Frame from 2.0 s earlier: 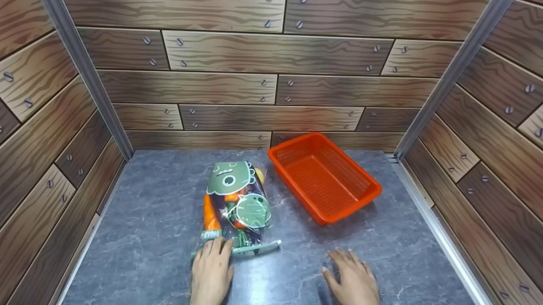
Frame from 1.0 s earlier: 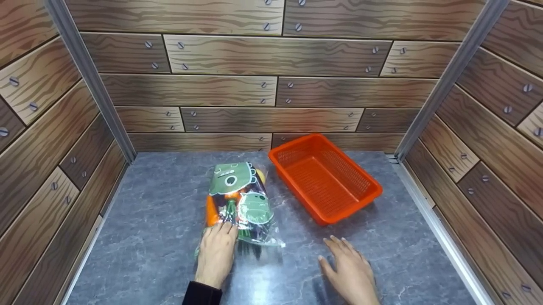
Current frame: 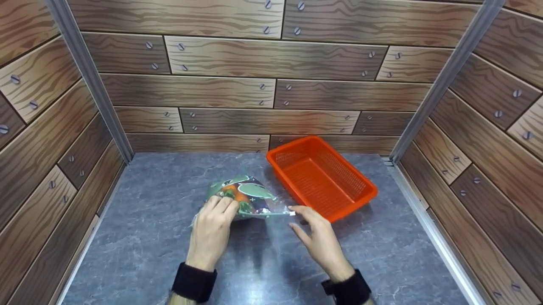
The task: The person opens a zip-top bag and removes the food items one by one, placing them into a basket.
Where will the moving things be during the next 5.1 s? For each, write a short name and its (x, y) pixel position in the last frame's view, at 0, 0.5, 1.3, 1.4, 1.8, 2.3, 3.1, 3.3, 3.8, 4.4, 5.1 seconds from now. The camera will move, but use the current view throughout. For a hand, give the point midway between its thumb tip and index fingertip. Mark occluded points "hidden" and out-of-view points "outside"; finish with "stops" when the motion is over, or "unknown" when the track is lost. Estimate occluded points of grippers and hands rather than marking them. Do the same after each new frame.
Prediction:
clear zip-top bag with green print: (245, 200) (250, 205) (256, 211) (261, 211) (230, 209) (231, 209) (254, 212) stops
left hand: (244, 210) (246, 195) (277, 195) (284, 194) (301, 193) (304, 194) (260, 190) (246, 188) (220, 184) (227, 188) (261, 192)
right hand: (297, 219) (303, 202) (304, 195) (304, 195) (304, 195) (303, 197) (314, 197) stops

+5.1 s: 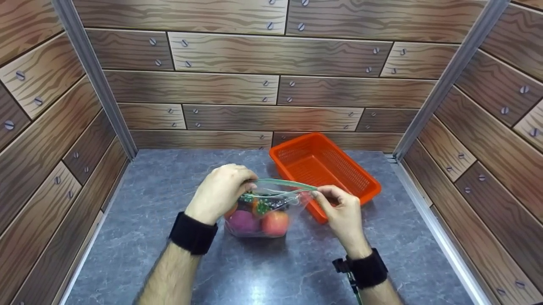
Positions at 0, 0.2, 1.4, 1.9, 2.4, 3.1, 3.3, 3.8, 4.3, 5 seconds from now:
orange carrot with green top: (259, 207) (259, 208) (262, 221) (261, 221) (255, 205) (255, 206) (255, 206) (255, 206) (261, 206) (264, 205)
long dark purple eggplant: (277, 202) (277, 203) (266, 209) (266, 208) (256, 194) stops
right hand: (319, 195) (320, 195) (309, 213) (293, 231) (284, 209) (305, 185) (303, 181) (277, 203) (273, 215) (283, 209)

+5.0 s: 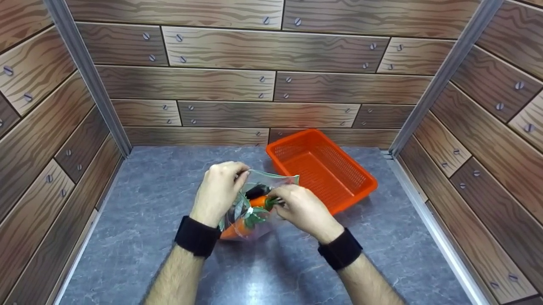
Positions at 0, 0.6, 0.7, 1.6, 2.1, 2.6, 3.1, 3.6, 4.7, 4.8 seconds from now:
orange carrot with green top: (260, 202) (277, 194) (280, 193) (302, 178) (316, 170) (325, 157) (320, 156) (316, 163) (312, 184) (312, 186)
right hand: (280, 206) (299, 190) (302, 189) (334, 177) (353, 171) (368, 163) (356, 164) (343, 169) (334, 188) (334, 189)

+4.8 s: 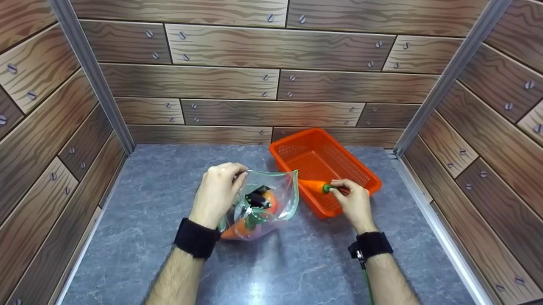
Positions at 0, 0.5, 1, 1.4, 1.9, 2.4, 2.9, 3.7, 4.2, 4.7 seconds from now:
right hand: (337, 189) (335, 195) (330, 202) (328, 201) (330, 184) (321, 180) (303, 188) (282, 203) (275, 209) (274, 209)

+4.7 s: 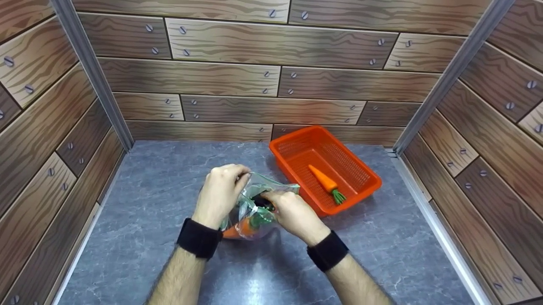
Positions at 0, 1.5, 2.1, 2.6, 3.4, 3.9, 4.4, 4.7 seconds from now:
long dark purple eggplant: (261, 202) (267, 186) (281, 178) (292, 172) (318, 156) (321, 165) (319, 174) (319, 181)
right hand: (275, 207) (287, 191) (303, 186) (315, 178) (345, 166) (342, 171) (339, 180) (337, 186)

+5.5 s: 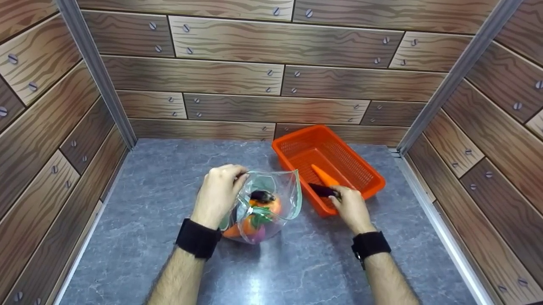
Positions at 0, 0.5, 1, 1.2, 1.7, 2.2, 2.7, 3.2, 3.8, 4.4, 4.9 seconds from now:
long dark purple eggplant: (324, 191) (324, 192) (323, 206) stops
orange-red plastic basket: (327, 169) (327, 169) (328, 171) (327, 176) (334, 188) (340, 193) stops
left hand: (258, 177) (259, 177) (258, 178) (258, 178) (257, 179) (258, 181) (261, 182) (265, 183) (268, 185) stops
right hand: (336, 195) (333, 197) (336, 201) (341, 205) (355, 217) (360, 213) (342, 203) (318, 207) (297, 217) (286, 227) (283, 232)

